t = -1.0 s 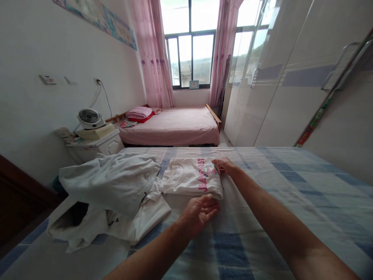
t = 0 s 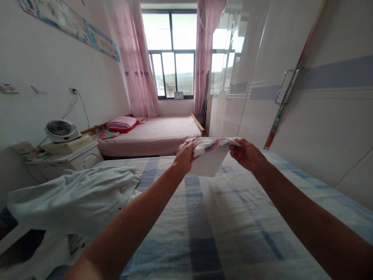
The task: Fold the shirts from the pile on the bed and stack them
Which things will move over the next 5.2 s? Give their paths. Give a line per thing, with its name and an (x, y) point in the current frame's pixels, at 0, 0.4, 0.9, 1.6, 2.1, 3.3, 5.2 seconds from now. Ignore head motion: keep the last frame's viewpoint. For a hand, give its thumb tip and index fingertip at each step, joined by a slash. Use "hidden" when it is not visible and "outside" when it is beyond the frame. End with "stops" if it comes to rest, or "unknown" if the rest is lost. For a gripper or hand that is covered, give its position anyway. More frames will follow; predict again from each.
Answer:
white T-shirt with pink lettering: (210, 152) (215, 186) (216, 191) (216, 191) (216, 191) (216, 191) hidden
left hand: (198, 148)/(199, 140) (204, 191)/(203, 186) (192, 201)/(196, 190) (213, 193)/(214, 185) (204, 173)/(204, 169) (226, 215)/(232, 208) (195, 184)/(197, 176)
right hand: (234, 141)/(235, 140) (239, 191)/(238, 191) (244, 197)/(245, 202) (219, 189)/(215, 178) (213, 174)/(211, 167) (194, 176)/(189, 171) unknown

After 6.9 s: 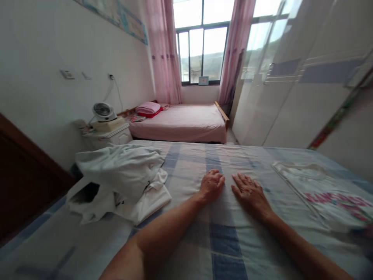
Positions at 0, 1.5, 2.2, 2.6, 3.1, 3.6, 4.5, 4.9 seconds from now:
pale grey-green shirt with black script: (121, 167) (114, 166) (132, 169) (134, 169) (143, 159) (186, 178) (216, 178) (213, 180)
left hand: (223, 177)/(224, 179) (158, 147)/(156, 147) (140, 157)/(135, 156) (142, 155)/(137, 155) (177, 148)/(174, 149) (164, 157)/(157, 156) (165, 151)/(165, 156) (177, 163)/(176, 167)
right hand: (234, 187)/(233, 176) (236, 181)/(235, 175) (235, 182)/(234, 175) (234, 182)/(233, 175) (235, 181)/(233, 175) (228, 182)/(223, 181) unknown

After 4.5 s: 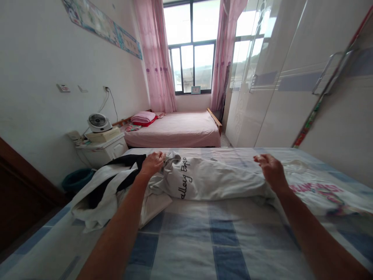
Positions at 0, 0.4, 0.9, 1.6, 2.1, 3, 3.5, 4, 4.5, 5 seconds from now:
pale grey-green shirt with black script: (213, 178) (210, 180) (212, 185) (213, 184) (217, 200) (214, 191) (202, 194) (203, 194) (205, 197) (214, 190)
left hand: (164, 156)/(164, 161) (176, 166)/(176, 170) (199, 184)/(203, 176) (230, 227)/(231, 210) (196, 188)/(196, 173) (184, 166)/(188, 158) (147, 156)/(150, 147) (179, 175)/(184, 172) (182, 180)/(185, 179) (157, 148)/(161, 149)

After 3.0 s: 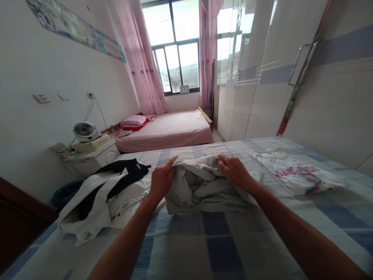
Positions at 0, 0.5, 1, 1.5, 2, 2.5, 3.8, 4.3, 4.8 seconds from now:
pale grey-green shirt with black script: (204, 185) (193, 189) (196, 190) (198, 192) (202, 184) (211, 211) (213, 210) (226, 185) (220, 178)
left hand: (173, 165)/(177, 157) (135, 160)/(138, 151) (171, 175)/(176, 171) (175, 179)/(178, 178) (145, 150)/(150, 151) (188, 166)/(188, 161) (166, 184)/(168, 186) (189, 179)/(192, 172) (179, 178)/(184, 175)
right hand: (219, 160)/(217, 163) (251, 147)/(254, 145) (218, 169)/(216, 163) (218, 170)/(217, 175) (253, 140)/(248, 151) (224, 163)/(225, 158) (226, 167)/(225, 170) (268, 140)/(269, 140) unknown

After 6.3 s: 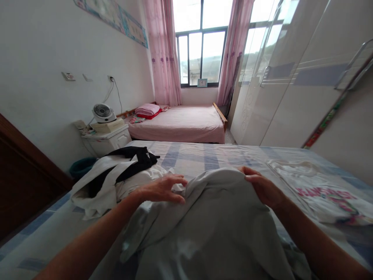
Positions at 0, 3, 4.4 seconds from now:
pale grey-green shirt with black script: (210, 229) (215, 209) (222, 184)
left hand: (183, 198)/(190, 187) (129, 158)/(128, 151) (176, 192)/(183, 182)
right hand: (245, 176)/(245, 178) (308, 151)/(293, 152) (286, 229)/(271, 201)

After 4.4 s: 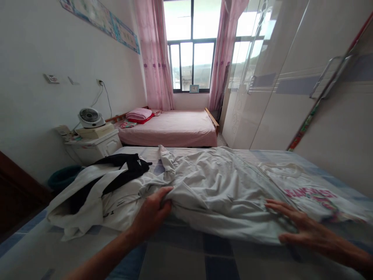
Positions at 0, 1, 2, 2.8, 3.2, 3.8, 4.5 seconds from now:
pale grey-green shirt with black script: (216, 191) (210, 222) (201, 204) (207, 199) (212, 202) (204, 207) (205, 211)
left hand: (169, 202)/(176, 190) (158, 184)/(157, 186) (166, 163)/(162, 163) (173, 153)/(173, 148) (183, 171)/(184, 165) (175, 172)/(176, 167) (155, 169)/(156, 161)
right hand: (278, 232)/(263, 204) (291, 221)/(281, 211) (228, 159)/(225, 157) (235, 150)/(235, 151) (246, 158)/(245, 156) (219, 169)/(219, 162) (229, 182)/(226, 173)

